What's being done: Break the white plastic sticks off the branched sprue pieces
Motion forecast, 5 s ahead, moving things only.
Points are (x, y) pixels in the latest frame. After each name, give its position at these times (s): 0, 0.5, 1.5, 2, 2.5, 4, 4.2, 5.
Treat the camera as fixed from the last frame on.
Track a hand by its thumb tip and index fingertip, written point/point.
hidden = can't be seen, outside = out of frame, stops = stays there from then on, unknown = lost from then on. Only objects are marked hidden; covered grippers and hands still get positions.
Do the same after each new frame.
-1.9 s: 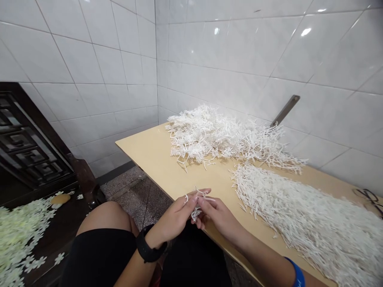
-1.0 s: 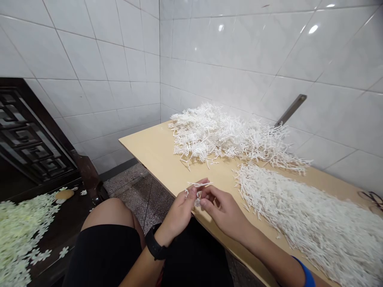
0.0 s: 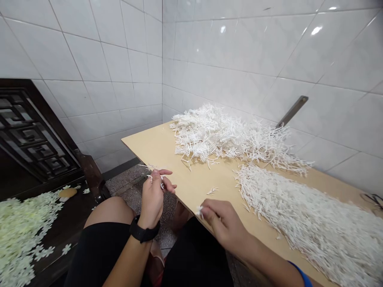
white branched plastic sprue with long forked stem: hidden hidden hidden (198, 151) (207, 141) hidden (110, 187) (184, 200)
left hand: (160, 169)/(173, 173) (162, 168)/(174, 170) (200, 206)/(205, 209) (178, 182)/(184, 184) (169, 173)/(173, 171) unknown
right hand: (202, 210)/(207, 228) (220, 195)/(206, 178) (238, 161)/(231, 165) (200, 161)/(197, 152) (220, 110)/(215, 118) unknown

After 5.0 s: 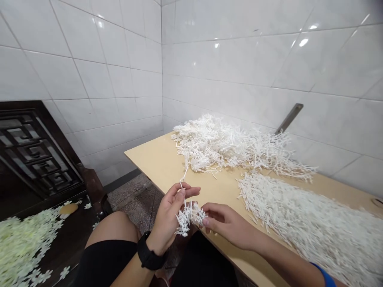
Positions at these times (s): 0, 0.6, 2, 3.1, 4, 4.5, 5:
white branched plastic sprue with long forked stem: (189, 214) (201, 216) (204, 213) (204, 214) (192, 199) (199, 210) (199, 217)
left hand: (187, 188)/(188, 189) (206, 199)/(215, 200) (206, 198)/(215, 198) (207, 200)/(213, 197) (193, 188)/(197, 188) (202, 195)/(208, 193) (197, 206)/(203, 196)
right hand: (200, 219)/(201, 222) (211, 209)/(212, 219) (214, 207)/(218, 213) (212, 206)/(217, 212) (222, 216)/(224, 226) (211, 208)/(211, 202) (211, 215)/(219, 229)

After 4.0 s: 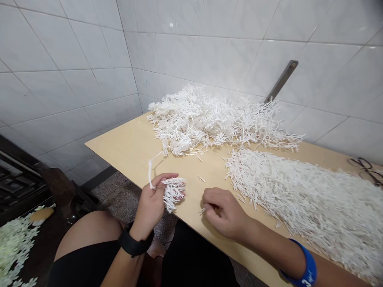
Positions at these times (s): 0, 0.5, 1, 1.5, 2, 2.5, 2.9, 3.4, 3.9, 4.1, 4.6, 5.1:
white branched plastic sprue with long forked stem: (171, 191) (180, 203) (180, 210) (176, 198) (185, 210) (184, 211) (184, 211) (190, 210) (191, 209) (190, 214) (185, 226) (189, 210)
left hand: (170, 179)/(177, 177) (180, 187)/(189, 181) (178, 198)/(185, 185) (169, 192)/(177, 188) (178, 206)/(187, 195) (173, 204)/(185, 195) (174, 203)/(185, 194) (175, 202)/(187, 194) (176, 209)/(187, 197) (176, 212)/(185, 199) (176, 215)/(185, 199) (181, 209)/(188, 199)
right hand: (206, 205)/(208, 216) (194, 198)/(194, 190) (194, 206)/(204, 219) (203, 188)/(198, 186) (189, 208)/(192, 203) (205, 199)/(211, 210) (194, 202)/(194, 202) (205, 200)/(223, 211) (205, 193)/(206, 201) (201, 197)/(203, 202) (186, 244)/(190, 217) (198, 202)/(195, 208)

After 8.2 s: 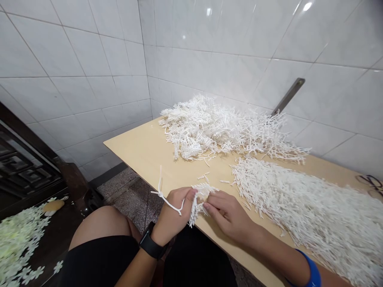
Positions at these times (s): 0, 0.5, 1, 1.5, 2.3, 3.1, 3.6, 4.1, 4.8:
white branched plastic sprue with long forked stem: (197, 203) (163, 190) (198, 207) (158, 185) (187, 204) (184, 203) (157, 186) (190, 202) (185, 201)
left hand: (193, 189)/(190, 206) (158, 177)/(158, 192) (191, 191)/(189, 209) (155, 174)/(157, 187) (187, 189)/(186, 208) (183, 189)/(181, 209) (153, 175)/(155, 191) (189, 191)/(188, 208) (183, 187)/(186, 206)
right hand: (205, 205)/(213, 220) (210, 195)/(216, 208) (204, 212)/(210, 218) (207, 200)/(215, 212) (203, 204)/(206, 205) (200, 224)/(209, 238) (206, 207)/(217, 221) (201, 215)/(212, 229) (203, 204)/(210, 212)

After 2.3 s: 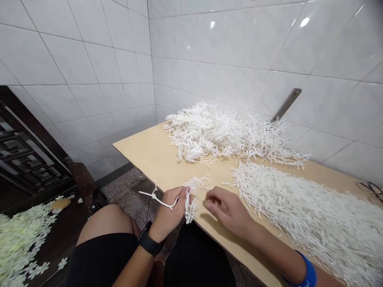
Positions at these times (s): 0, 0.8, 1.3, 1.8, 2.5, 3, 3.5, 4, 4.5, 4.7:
white branched plastic sprue with long forked stem: (190, 201) (187, 200) (163, 184) (192, 200) (188, 198) (185, 201) (195, 209) (194, 210) (150, 185) (181, 199)
left hand: (190, 188)/(189, 205) (186, 187)/(184, 205) (159, 173)/(160, 189) (192, 189)/(190, 206) (186, 185)/(189, 203) (180, 184)/(182, 202) (193, 195)/(189, 213) (193, 195)/(189, 213) (153, 177)/(153, 191) (179, 188)/(182, 203)
right hand: (205, 202)/(207, 204) (201, 219)/(209, 233) (207, 204)/(217, 218) (202, 211)/(212, 224) (204, 201)/(211, 209) (195, 225)/(202, 219) (197, 221)/(202, 225) (195, 223)/(198, 227) (213, 200)/(209, 202) (204, 202)/(200, 202)

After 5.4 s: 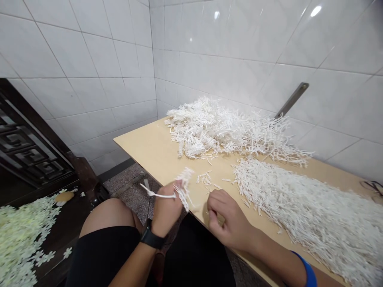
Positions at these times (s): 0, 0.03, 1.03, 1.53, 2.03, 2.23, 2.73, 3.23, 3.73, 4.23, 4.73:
white branched plastic sprue with long forked stem: (183, 191) (175, 186) (190, 200) (155, 181) (186, 192) (191, 193) (190, 195) (188, 201) (171, 187) (187, 197) (187, 195)
left hand: (177, 182)/(177, 193) (172, 180)/(174, 189) (185, 186)/(188, 202) (161, 172)/(162, 185) (185, 182)/(191, 190) (193, 189)/(197, 186) (194, 193)/(191, 192) (198, 200)/(208, 192) (183, 182)/(190, 183) (196, 192)/(206, 183) (196, 189)/(206, 188)
right hand: (211, 213)/(215, 221) (213, 212)/(216, 221) (195, 216)/(198, 212) (205, 208)/(211, 221) (202, 201)/(200, 205) (199, 204)/(201, 209) (208, 194)/(207, 199) (207, 200)/(204, 203) (214, 201)/(218, 208) (203, 196)/(201, 198) (204, 195)/(210, 209)

